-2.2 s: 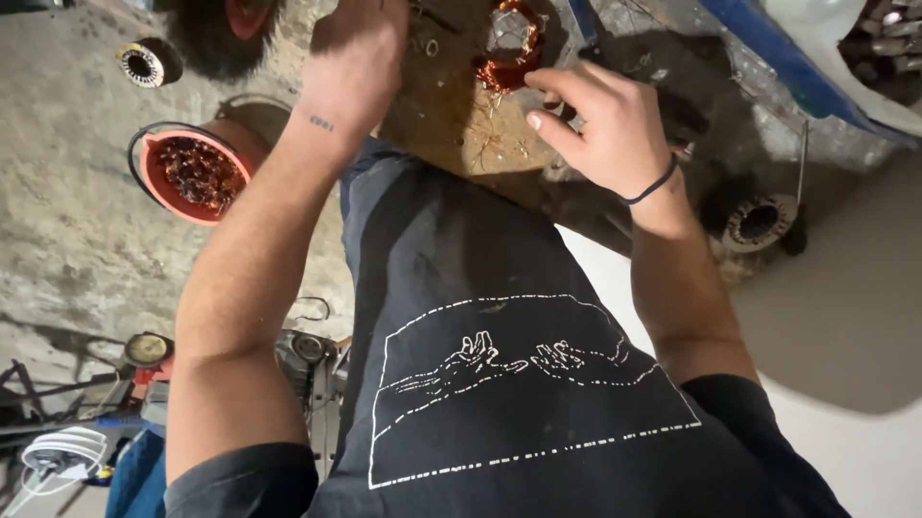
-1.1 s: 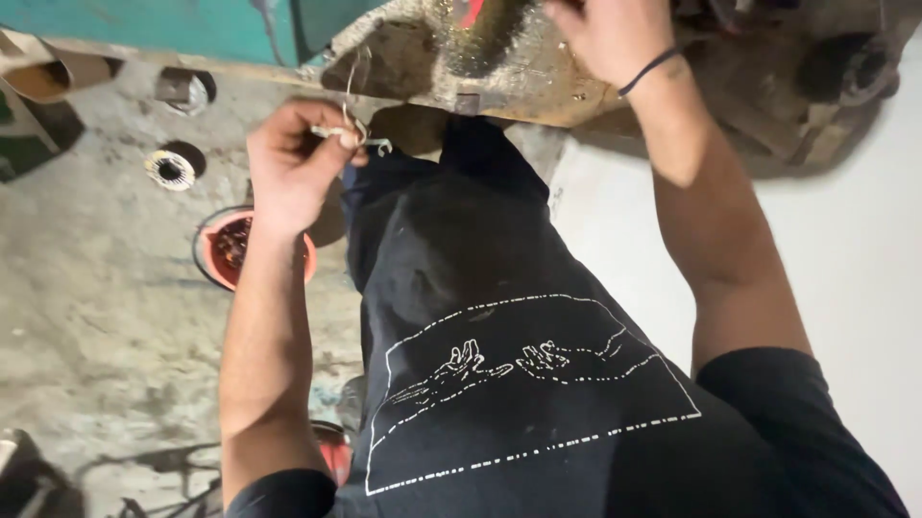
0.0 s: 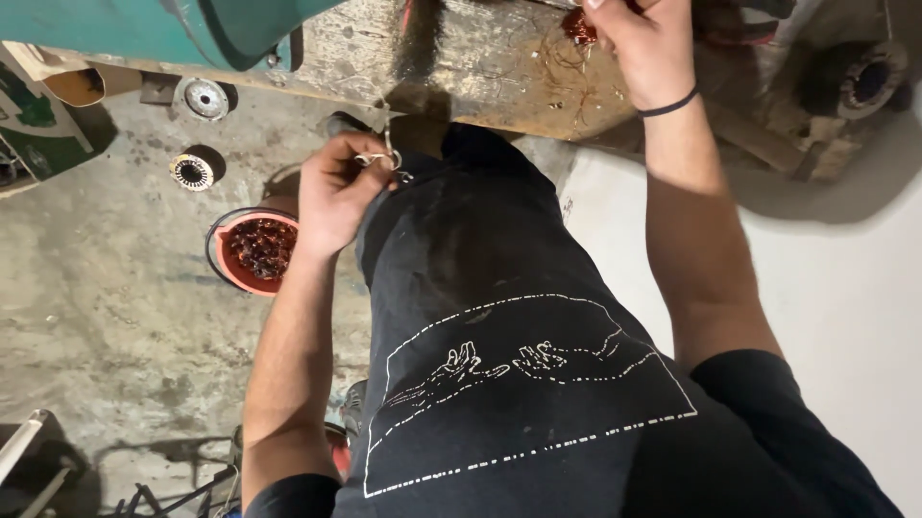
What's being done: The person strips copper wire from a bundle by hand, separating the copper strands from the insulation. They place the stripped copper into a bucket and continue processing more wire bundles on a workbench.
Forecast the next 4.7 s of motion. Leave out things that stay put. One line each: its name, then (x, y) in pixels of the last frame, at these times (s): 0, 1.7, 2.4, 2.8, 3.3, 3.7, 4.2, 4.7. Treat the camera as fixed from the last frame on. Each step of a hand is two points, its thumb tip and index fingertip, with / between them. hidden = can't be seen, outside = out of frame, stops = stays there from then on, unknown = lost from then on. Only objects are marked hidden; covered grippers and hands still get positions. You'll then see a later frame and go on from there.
curved copper wire bundle: (579, 26) (579, 26) (579, 26) (579, 26) (556, 14) outside outside outside
left hand: (386, 161)/(384, 153) outside (351, 214)/(358, 187) (511, 60)/outside (534, 42)/(529, 11) (562, 33)/outside outside outside
right hand: outside/(585, 14) (444, 226)/(453, 204) (519, 147)/(525, 126) (566, 22)/outside (571, 23)/outside (583, 10)/outside outside outside

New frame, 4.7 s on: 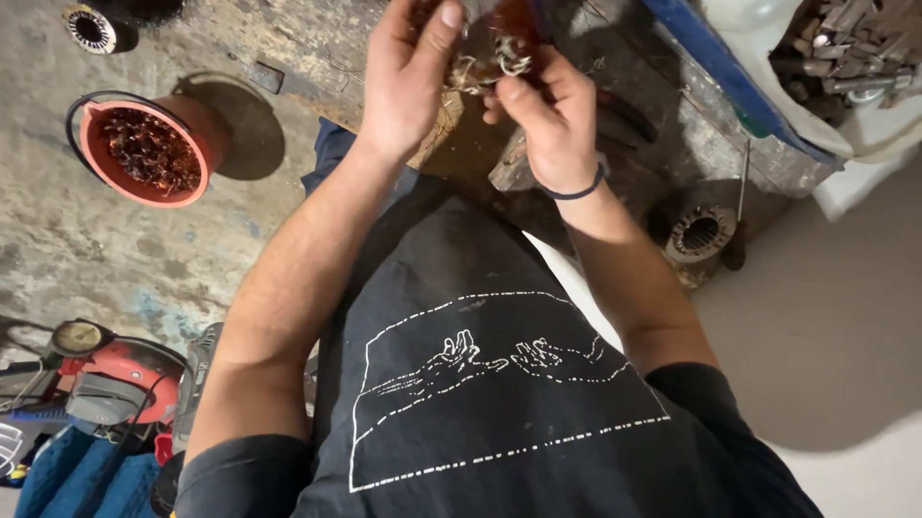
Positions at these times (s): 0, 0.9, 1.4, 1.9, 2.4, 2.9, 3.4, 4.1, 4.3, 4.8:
dark copper wire bundle: (514, 40) (545, 56) (527, 69) (533, 68) (513, 79) (515, 75) (542, 62) (542, 60) (547, 59) (559, 57)
curved copper wire bundle: (458, 50) (427, 29) (403, 12) stops
bunch of white string scraps: (509, 60) (524, 78) (524, 78) (535, 76) (518, 80) (508, 86) (395, 131) (500, 107) (484, 107) (372, 136)
right hand: (515, 82)/(504, 66) (546, 91)/(533, 75) (531, 107)/(511, 74) (547, 97)/(524, 82) (526, 109)/(502, 95) (527, 106)/(506, 88) (552, 94)/(533, 85) (543, 92)/(533, 82) (547, 93)/(537, 82) (560, 84)/(545, 74)

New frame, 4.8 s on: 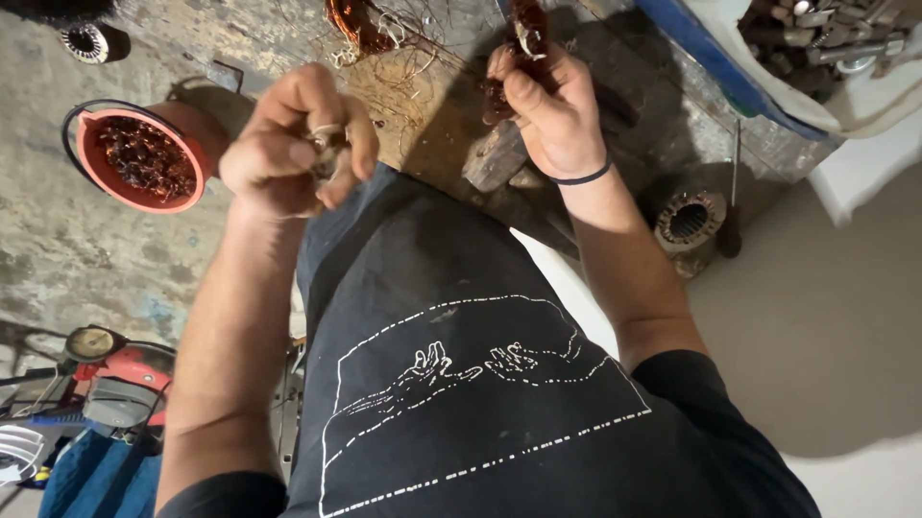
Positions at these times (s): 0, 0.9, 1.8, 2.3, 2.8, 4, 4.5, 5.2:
dark copper wire bundle: (524, 50) (512, 60) (488, 93) (489, 93) (483, 94) (492, 85) (490, 83) (482, 89)
bunch of white string scraps: (326, 147) (392, 69) hidden hidden hidden (309, 111) hidden hidden
left hand: (304, 148)/(310, 134) (456, 75)/(447, 81) (451, 90)/(471, 71) (452, 97)/(477, 77) (451, 92)/(465, 80) (337, 131)/(337, 121) (380, 125)/(388, 134) (451, 94)/(443, 77)
right hand: (519, 81)/(507, 70) (505, 99)/(489, 78) (490, 123)/(472, 121) (492, 123)/(476, 118) (485, 125)/(477, 124) (489, 122)/(473, 110) (480, 116)/(472, 105) (465, 116)/(460, 86)

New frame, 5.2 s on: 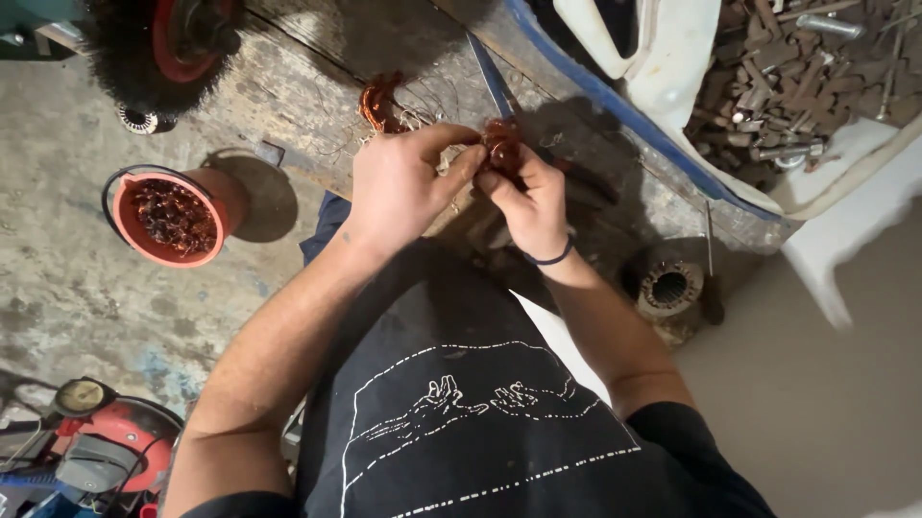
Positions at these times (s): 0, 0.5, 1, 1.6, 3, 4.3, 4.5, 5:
dark copper wire bundle: (501, 150) (498, 147) (501, 146) (491, 143) (506, 139) (535, 137) stops
bunch of white string scraps: hidden (430, 164) (439, 169) (426, 167) (464, 174) (371, 129) (376, 146) (295, 143)
left hand: (475, 152)/(469, 139) (477, 158)/(471, 146) (485, 169)/(484, 156) (463, 149)/(463, 151) (493, 167)/(493, 140) (383, 135)/(358, 123) (385, 144)/(363, 132) (331, 132)/(328, 154)
right hand: (485, 172)/(482, 148) (478, 167)/(483, 144) (487, 160)/(490, 133) (475, 171)/(466, 159) (504, 157)/(507, 122) (518, 157)/(516, 149) stops

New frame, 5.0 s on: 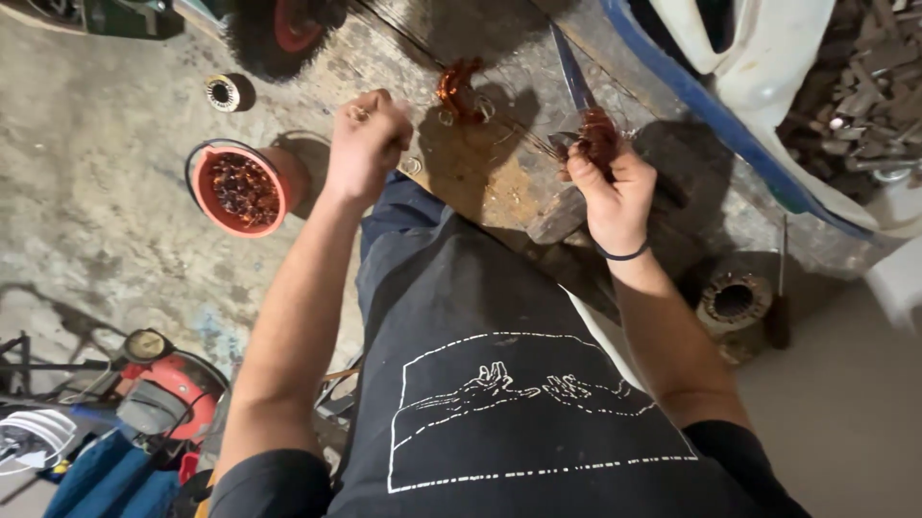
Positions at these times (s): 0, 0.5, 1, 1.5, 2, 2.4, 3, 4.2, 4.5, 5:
dark copper wire bundle: (595, 141) (588, 147) (580, 151) (572, 150) (577, 154) (573, 152) (577, 151) (574, 149) stops
bunch of white string scraps: (360, 114) (421, 112) (397, 126) (428, 117) (434, 128) (417, 117) hidden (390, 158) (411, 163) hidden
left hand: (395, 109)/(388, 130) (417, 96)/(409, 119) (405, 143)/(389, 123) (430, 118)/(408, 141) (442, 122)/(430, 122) (401, 98)/(418, 92) (450, 124)/(480, 98) (386, 123)/(367, 137) (427, 171)/(408, 144) (379, 120)/(380, 128)
right hand: (575, 157)/(575, 149) (568, 163)/(569, 149) (560, 167)/(562, 149) (553, 168)/(556, 150) (558, 167)/(561, 145) (555, 168)/(558, 159) (559, 168)/(561, 160) (554, 165)/(559, 142) stops

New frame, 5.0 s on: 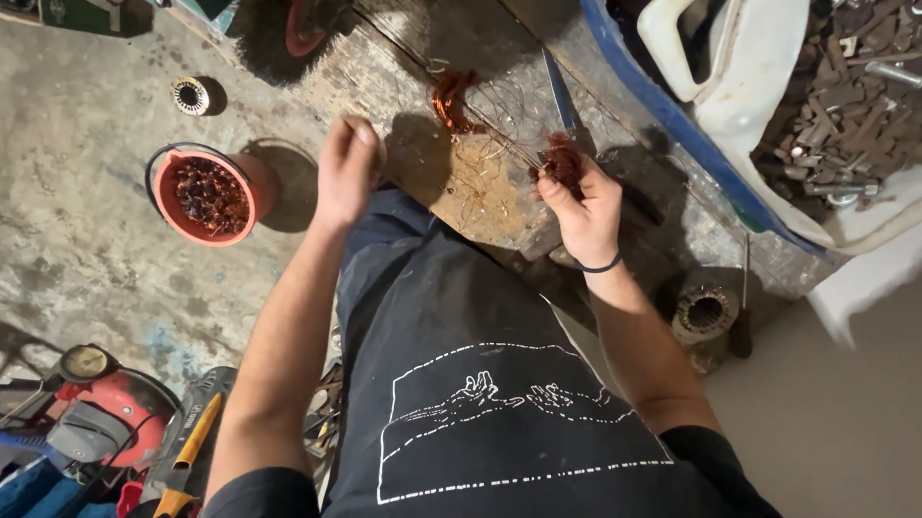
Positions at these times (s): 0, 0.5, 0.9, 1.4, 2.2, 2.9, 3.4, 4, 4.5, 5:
dark copper wire bundle: (562, 161) (558, 168) (559, 166) (498, 170) (341, 258) (386, 274) (470, 305) (475, 324) (479, 340) (476, 335)
left hand: (373, 136)/(373, 143) (423, 58)/(413, 58) (414, 74)/(403, 66) (346, 218)/(350, 244) outside (315, 279)/(361, 261) (468, 329)/(499, 277) (454, 285)/(441, 298) (465, 359)/(438, 338) (468, 368)/(459, 339)
right hand: (544, 180)/(546, 156) (540, 185)/(542, 169) (541, 183)/(544, 169) (484, 189)/(487, 161) (337, 275)/(335, 258) (383, 281)/(385, 269) (459, 311)/(462, 294) (475, 296)/(471, 277) (547, 315)/(482, 297) (474, 361)/(465, 349)

